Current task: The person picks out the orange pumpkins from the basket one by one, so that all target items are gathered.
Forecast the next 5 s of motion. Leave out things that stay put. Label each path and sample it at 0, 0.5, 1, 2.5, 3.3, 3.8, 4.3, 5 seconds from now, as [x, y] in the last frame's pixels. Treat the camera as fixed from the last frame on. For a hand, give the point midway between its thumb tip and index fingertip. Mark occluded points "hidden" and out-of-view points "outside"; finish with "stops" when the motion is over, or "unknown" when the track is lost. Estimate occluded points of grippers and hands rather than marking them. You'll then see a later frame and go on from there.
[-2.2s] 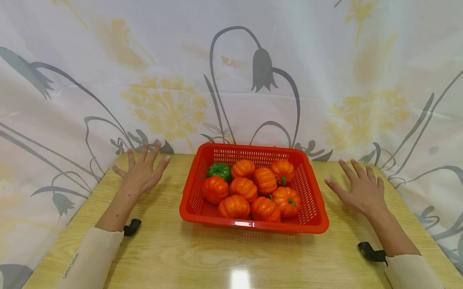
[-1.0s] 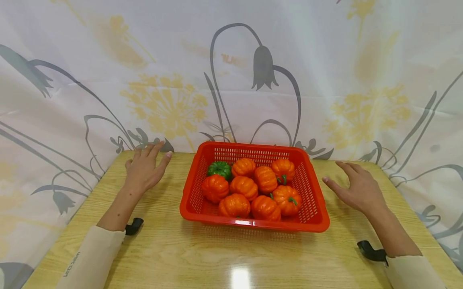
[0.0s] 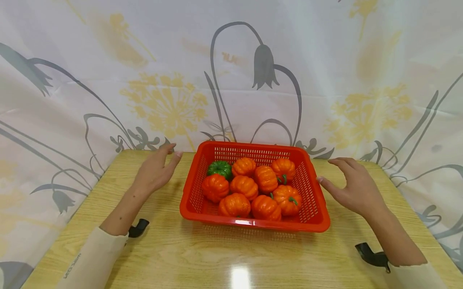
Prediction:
orange toy pumpkin: [287, 200] [287, 200] [287, 200] [287, 200] [285, 199] [287, 196] [291, 190] [308, 173]
left hand: [181, 148] [193, 151] [203, 154] stops
right hand: [324, 171] [315, 173] [305, 176] [284, 191] [284, 198] [285, 195] [289, 188] [308, 171]

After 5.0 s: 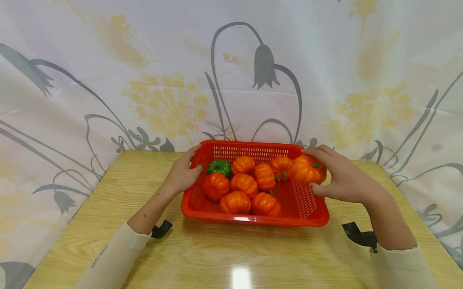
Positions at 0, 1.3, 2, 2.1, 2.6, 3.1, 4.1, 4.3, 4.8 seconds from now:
orange toy pumpkin: [308, 171] [331, 160] [325, 164] [324, 165] stops
right hand: [307, 169] [331, 158] [325, 162] [324, 163] [320, 167] [320, 167] [320, 154] [314, 153] [295, 162]

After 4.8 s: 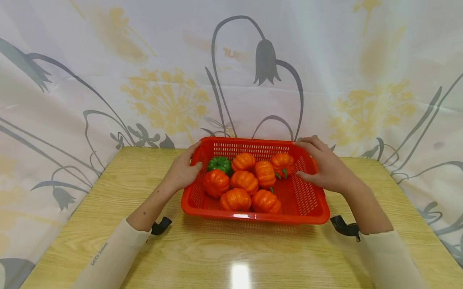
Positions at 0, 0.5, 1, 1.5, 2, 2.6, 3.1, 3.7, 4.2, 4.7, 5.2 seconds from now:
orange toy pumpkin: [282, 165] [282, 165] [282, 165] [282, 168] [282, 168] [284, 168] [287, 165] [289, 161] [290, 160] [297, 155] [309, 156]
right hand: [296, 160] [286, 166] [282, 167] [286, 165] [285, 165] [285, 168] [287, 164] [289, 160] [290, 159] [297, 154] [309, 155]

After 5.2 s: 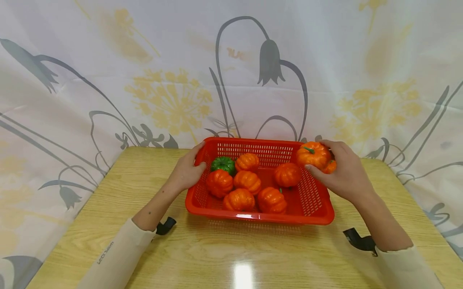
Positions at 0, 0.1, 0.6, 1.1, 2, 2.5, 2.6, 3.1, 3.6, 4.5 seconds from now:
orange toy pumpkin: [313, 157] [317, 156] [331, 154] [342, 152] [351, 153] [357, 157] [357, 159] [355, 164] stops
right hand: [314, 155] [317, 155] [332, 153] [343, 149] [353, 150] [360, 154] [360, 155] [357, 162] [357, 165] [359, 156]

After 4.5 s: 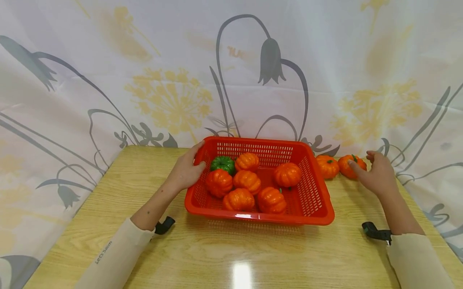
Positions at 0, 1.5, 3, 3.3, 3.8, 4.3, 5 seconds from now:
orange toy pumpkin: [288, 175] [288, 175] [288, 175] [287, 175] [283, 176] [285, 171] [299, 163]
right hand: [359, 157] [311, 158] [292, 174] [292, 175] [288, 176] [289, 170] [299, 163]

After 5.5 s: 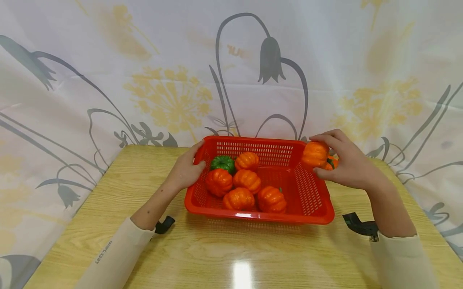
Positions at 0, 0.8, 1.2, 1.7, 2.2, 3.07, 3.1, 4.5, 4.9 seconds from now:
orange toy pumpkin: [315, 155] [346, 148] [357, 147] [365, 149] [374, 152] [384, 157] [384, 158] [378, 165] [378, 165]
right hand: [313, 156] [342, 146] [355, 144] [364, 143] [375, 146] [387, 152] [387, 152] [384, 160] [385, 150]

